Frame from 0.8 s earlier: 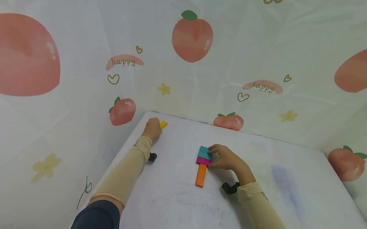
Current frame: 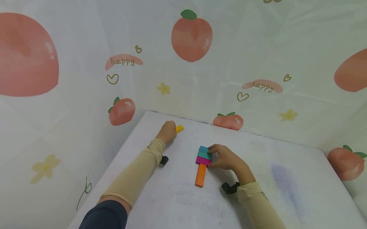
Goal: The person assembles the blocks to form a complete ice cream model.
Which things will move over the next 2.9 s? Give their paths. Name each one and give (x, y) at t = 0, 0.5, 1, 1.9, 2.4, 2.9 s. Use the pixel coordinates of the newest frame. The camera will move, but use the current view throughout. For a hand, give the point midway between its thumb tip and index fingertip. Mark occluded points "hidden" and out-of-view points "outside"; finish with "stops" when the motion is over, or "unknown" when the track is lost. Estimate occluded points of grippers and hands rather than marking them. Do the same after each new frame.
yellow block: (179, 128) (188, 132) (196, 135) (205, 142) (207, 144) hidden
left hand: (173, 132) (181, 135) (190, 139) (198, 143) (200, 143) unknown

